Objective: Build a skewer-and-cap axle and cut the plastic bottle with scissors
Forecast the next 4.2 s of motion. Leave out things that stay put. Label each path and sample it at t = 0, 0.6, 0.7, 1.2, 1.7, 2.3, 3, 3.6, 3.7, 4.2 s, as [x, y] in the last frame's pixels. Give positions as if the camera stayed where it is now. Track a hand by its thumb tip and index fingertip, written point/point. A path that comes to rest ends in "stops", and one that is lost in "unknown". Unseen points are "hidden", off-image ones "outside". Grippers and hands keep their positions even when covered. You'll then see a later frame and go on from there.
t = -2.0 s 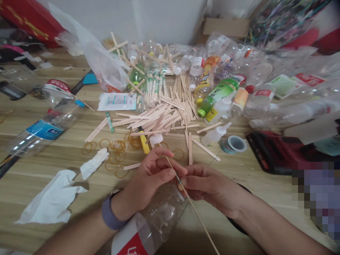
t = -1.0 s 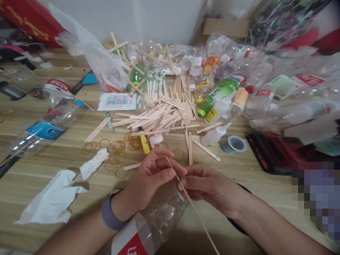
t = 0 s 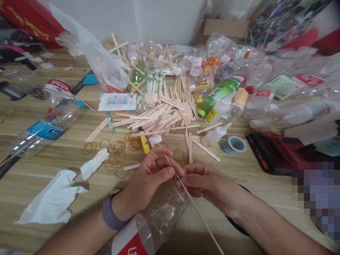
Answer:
thin string: [182, 212] [182, 213] [182, 213] [182, 212] [182, 212] [182, 211] [184, 209] [186, 205] [187, 202] [190, 195]
left hand: [176, 170]/[172, 157] [176, 170]/[171, 158] [177, 170]/[172, 158] [176, 171]/[173, 158] [177, 171]/[173, 159] [179, 172]/[174, 166] [178, 169]/[170, 163] stops
right hand: [178, 180]/[180, 188] [178, 180]/[180, 188] [177, 180]/[180, 188] [178, 181]/[178, 189] [180, 182]/[180, 188] [179, 183]/[183, 189] [182, 182]/[182, 187] [186, 173]/[186, 176] [188, 170]/[188, 175] [189, 162]/[204, 183]

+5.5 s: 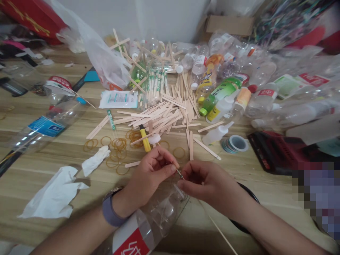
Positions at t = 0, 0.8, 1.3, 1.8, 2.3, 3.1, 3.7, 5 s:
clear plastic bottle with red and white label: [140, 230] [140, 230] [140, 230] [140, 230] [140, 230] [140, 230] [140, 230] outside
wooden skewer axle with white cap and stick rotor: [186, 183] [186, 183] [186, 183] [185, 183] [185, 183] [193, 187] [197, 202] [163, 146]
thin string: [186, 203] [187, 202] [187, 201] [186, 202] [191, 193] [192, 196] hidden outside
left hand: [178, 166]/[174, 164] [178, 167]/[170, 164] [177, 167]/[168, 164] [179, 166]/[166, 163] [179, 166]/[166, 161] [178, 164]/[169, 161] [191, 185]/[180, 183] outside/[137, 226]
right hand: [178, 184]/[184, 187] [181, 178]/[183, 185] [181, 176]/[182, 182] [179, 174]/[182, 185] [192, 164]/[203, 177] [186, 163]/[189, 172] [169, 161]/[171, 165] [175, 85]/[176, 89]

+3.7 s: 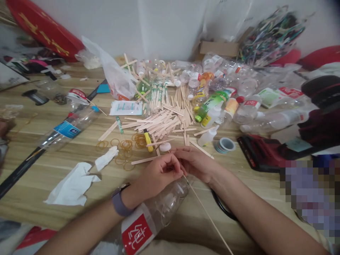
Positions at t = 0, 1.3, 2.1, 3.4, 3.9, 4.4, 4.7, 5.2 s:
clear plastic bottle with red and white label: [144, 221] outside outside outside [140, 190] [152, 173] [151, 174] [151, 176]
wooden skewer axle with white cap and stick rotor: [190, 185] [164, 144] [160, 144] [166, 142] [155, 159] [160, 158] [158, 162] [157, 163]
thin string: hidden [145, 237] hidden hidden [164, 193] [172, 185] [171, 186] [169, 186]
left hand: [185, 173]/[177, 172] [136, 224]/[143, 206] outside/[146, 229] [132, 205]/[156, 195] [153, 142]/[164, 150] [161, 134]/[178, 138] stops
right hand: [168, 153]/[170, 159] [172, 98]/[173, 101] [166, 103]/[168, 106] [169, 104]/[174, 112] [165, 122]/[167, 126] [172, 124]/[172, 129] [170, 123]/[171, 129] [168, 124]/[170, 132]

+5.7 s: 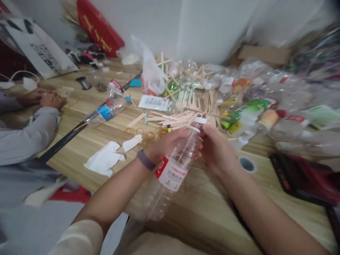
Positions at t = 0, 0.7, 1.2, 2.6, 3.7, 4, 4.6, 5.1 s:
clear plastic bottle with red and white label: [171, 174] [169, 181] [170, 182] [181, 191] [193, 182] [205, 185] [199, 183] [210, 188]
wooden skewer axle with white cap and stick rotor: [179, 161] [176, 169] [178, 170] [188, 181] [199, 174] [210, 176] [203, 176] [215, 178]
left hand: [191, 131]/[200, 139] [192, 137]/[208, 141] [194, 140]/[202, 152] [212, 150]/[212, 155] [225, 179]/[214, 157] [220, 166]/[233, 188] [227, 182]/[221, 168] [223, 173]/[237, 194]

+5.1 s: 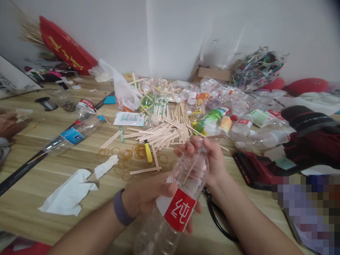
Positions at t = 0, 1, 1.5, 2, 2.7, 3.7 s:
clear plastic bottle with red and white label: [174, 205] [154, 174] [146, 169] [146, 168] [152, 180] [146, 166]
wooden skewer axle with white cap and stick rotor: [180, 193] [157, 167] [148, 162] [147, 162] [155, 173] [146, 164]
thin string: hidden [182, 160] [210, 154] [205, 156] [177, 168] [192, 175]
left hand: [180, 189]/[199, 204] [150, 153]/[168, 156] [139, 147]/[163, 150] [137, 147]/[161, 150] [148, 160]/[169, 162] [134, 148]/[155, 146]
right hand: [203, 139]/[199, 147] [195, 167]/[192, 179] [243, 154]/[240, 159] [233, 155]/[231, 156] [178, 167]/[177, 174] [154, 214]/[151, 233]

